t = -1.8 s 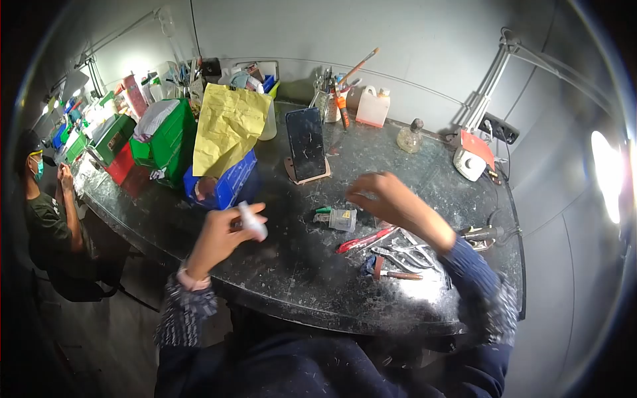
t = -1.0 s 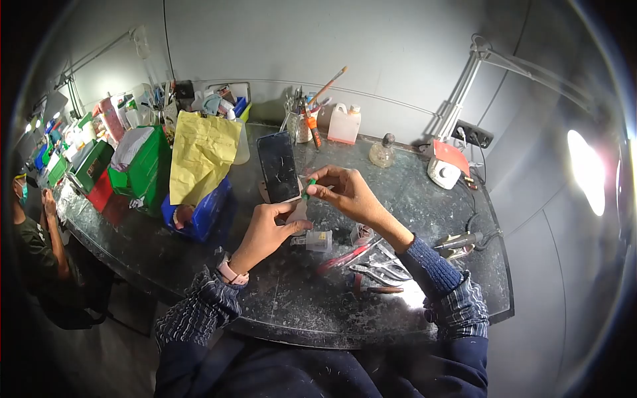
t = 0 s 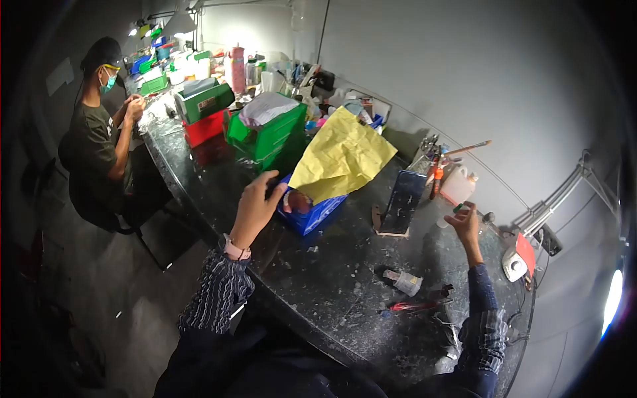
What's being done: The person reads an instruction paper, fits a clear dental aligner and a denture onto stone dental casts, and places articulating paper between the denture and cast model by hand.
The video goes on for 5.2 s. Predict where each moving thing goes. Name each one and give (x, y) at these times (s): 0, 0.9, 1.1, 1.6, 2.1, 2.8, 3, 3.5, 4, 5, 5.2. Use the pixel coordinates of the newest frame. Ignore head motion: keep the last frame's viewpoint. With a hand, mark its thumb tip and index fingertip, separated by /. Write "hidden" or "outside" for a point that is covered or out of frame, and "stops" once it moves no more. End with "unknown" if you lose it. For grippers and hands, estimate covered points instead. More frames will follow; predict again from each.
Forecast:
yellow instruction paper: (340, 156) (297, 170) (311, 170) (338, 129) (329, 185) (309, 195) stops
pink denture: (298, 202) (306, 227) (309, 230) (304, 229) (374, 261) hidden hidden hidden hidden hidden hidden
left hand: (283, 185)/(275, 175) (287, 191)/(271, 197) (284, 170)/(284, 173) (306, 114)/(296, 71) (289, 149)/(303, 144) (280, 200)/(279, 198) (279, 198)/(278, 196) (269, 199)/(274, 198) stops
right hand: (447, 217)/(463, 205) (306, 250)/(312, 235) (314, 240)/(322, 226) (314, 225)/(317, 216) (378, 236)/(379, 227) (331, 204)/(331, 209) (331, 206)/(333, 210) (333, 211)/(331, 206) (330, 213)/(331, 211) stops

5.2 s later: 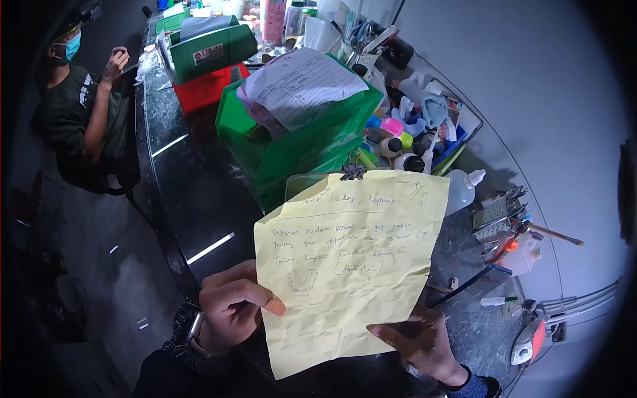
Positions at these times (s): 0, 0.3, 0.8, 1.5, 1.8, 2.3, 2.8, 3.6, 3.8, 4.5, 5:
yellow instruction paper: (347, 271) (347, 269) (346, 269) (346, 267) (346, 268) (345, 267) (346, 266) (323, 299) (293, 93) (352, 257) (352, 257)
pink denture: hidden hidden hidden hidden hidden hidden hidden (473, 360) (427, 354) (412, 351) (436, 392)
left hand: (280, 293)/(281, 304) (280, 292)/(281, 303) (282, 293)/(282, 302) (283, 291)/(280, 301) (283, 292)/(281, 301) (283, 289)/(282, 301) (282, 290)/(282, 298) (265, 269)/(250, 256) (229, 160)/(217, 167) (224, 112)/(175, 160) (330, 276)/(354, 222)
right hand: (376, 329)/(376, 322) (375, 329)/(377, 319) (375, 331)/(376, 315) (376, 331)/(375, 316) (375, 331)/(375, 319) (377, 332)/(375, 316) (376, 327)/(376, 314) (497, 329)/(462, 343) (444, 353)/(441, 345) (422, 350)/(426, 342) (442, 391)/(452, 381)

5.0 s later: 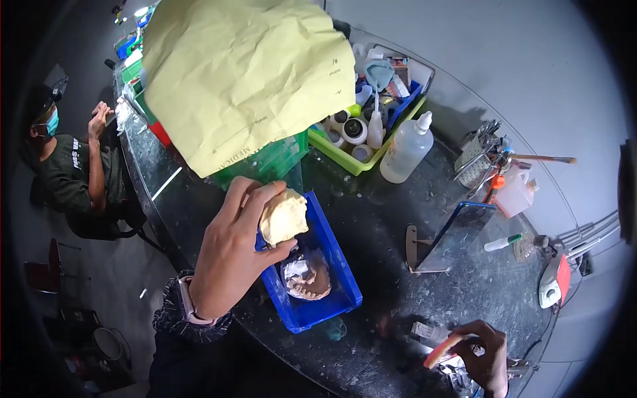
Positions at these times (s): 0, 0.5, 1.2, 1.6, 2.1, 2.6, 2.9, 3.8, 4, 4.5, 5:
pink denture: (443, 350) (469, 378) outside outside outside outside outside outside outside outside (434, 390)
stone dental casts on articulator: (292, 247) (292, 259) (392, 392) (398, 395) (407, 395) outside outside outside outside (407, 395) (410, 384)
left hand: (284, 240)/(281, 187) (295, 268)/(290, 209) outside/(431, 384) outside/(444, 382) outside/(437, 376) outside/(435, 381) outside/(432, 386) outside outside outside/(438, 369) outside/(440, 361)
right hand: (449, 349)/(457, 336) (480, 379)/(485, 364) outside outside outside/(454, 393) outside/(449, 397) outside outside outside outside/(447, 382) outside/(451, 370)

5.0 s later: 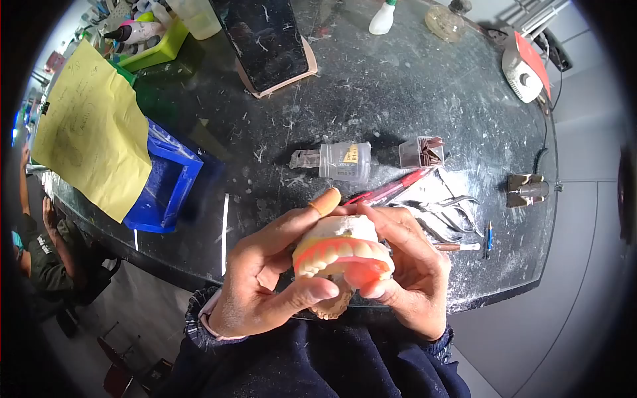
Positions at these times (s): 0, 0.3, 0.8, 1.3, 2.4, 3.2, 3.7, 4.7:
pink denture: (342, 259) (359, 267) (358, 267) (328, 247) (444, 330) (414, 329) (408, 275) (410, 266)
stone dental casts on articulator: (336, 254) (343, 253) (339, 262) (332, 257) (412, 303) (383, 291) (374, 262) (377, 250)
left hand: (338, 298)/(326, 196) (329, 295)/(324, 197) (319, 297)/(327, 202) (292, 272)/(310, 192) (405, 356)/(429, 288) (365, 345)/(392, 274) (373, 332)/(345, 200) (384, 308)/(362, 204)
right hand: (357, 294)/(363, 209) (355, 292)/(364, 213) (350, 306)/(364, 217) (350, 288)/(367, 211) (416, 312)/(438, 284) (389, 316)/(414, 281) (386, 270)/(405, 237) (386, 298)/(400, 241)

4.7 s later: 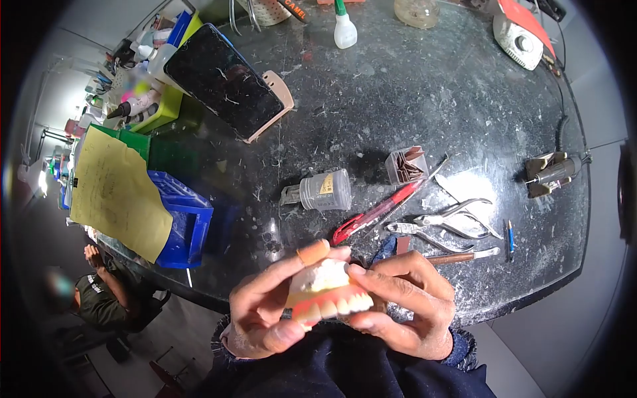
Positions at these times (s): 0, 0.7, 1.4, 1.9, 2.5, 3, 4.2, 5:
pink denture: (331, 303) (366, 361) (344, 370) (376, 336) (472, 218) stops
stone dental casts on articulator: (323, 284) (348, 324) (347, 325) (333, 295) (335, 270) (326, 287) stops
clear dental aligner: hidden hidden hidden hidden hidden hidden (123, 234) (163, 333)
left hand: (291, 338)/(318, 239) (347, 372)/(357, 332) (342, 379)/(349, 319) (343, 312)/(338, 275) (317, 297)/(286, 218) (283, 335)/(216, 245) (129, 231)/(123, 235) (162, 353)/(160, 338)
right hand: (347, 324)/(353, 273) (374, 344)/(370, 320) (368, 352)/(368, 336) (388, 310)/(395, 297) (436, 260)/(437, 243) (392, 255)/(397, 233) (424, 250)/(421, 232) (404, 392)/(405, 352)

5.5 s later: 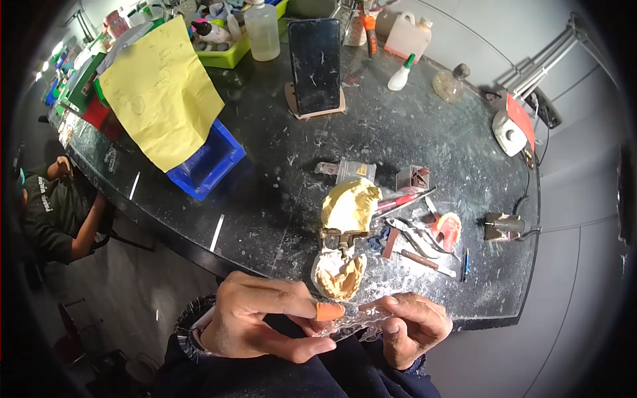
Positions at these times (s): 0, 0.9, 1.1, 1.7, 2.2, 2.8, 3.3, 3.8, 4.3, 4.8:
clear dental aligner: (358, 319) (374, 315) (375, 314) (392, 308) (382, 304) (382, 298) (383, 301) (383, 306) (374, 294) (371, 286)
left hand: (324, 340)/(329, 311) (362, 339)/(358, 307) (345, 342)/(371, 331) (358, 327)/(345, 268) (339, 317)/(282, 229) (348, 313)/(306, 195) (353, 311)/(289, 192) (355, 310)/(279, 192) (352, 299)/(291, 193) (355, 289)/(324, 207)
right hand: (376, 321)/(383, 295) (393, 317)/(397, 292) (381, 311)/(388, 292) (378, 322)/(392, 299) (383, 319)/(394, 297) (392, 307)/(400, 285) (415, 309)/(399, 283) (424, 300)/(402, 304) (372, 323)/(370, 307) (368, 320)/(378, 305)

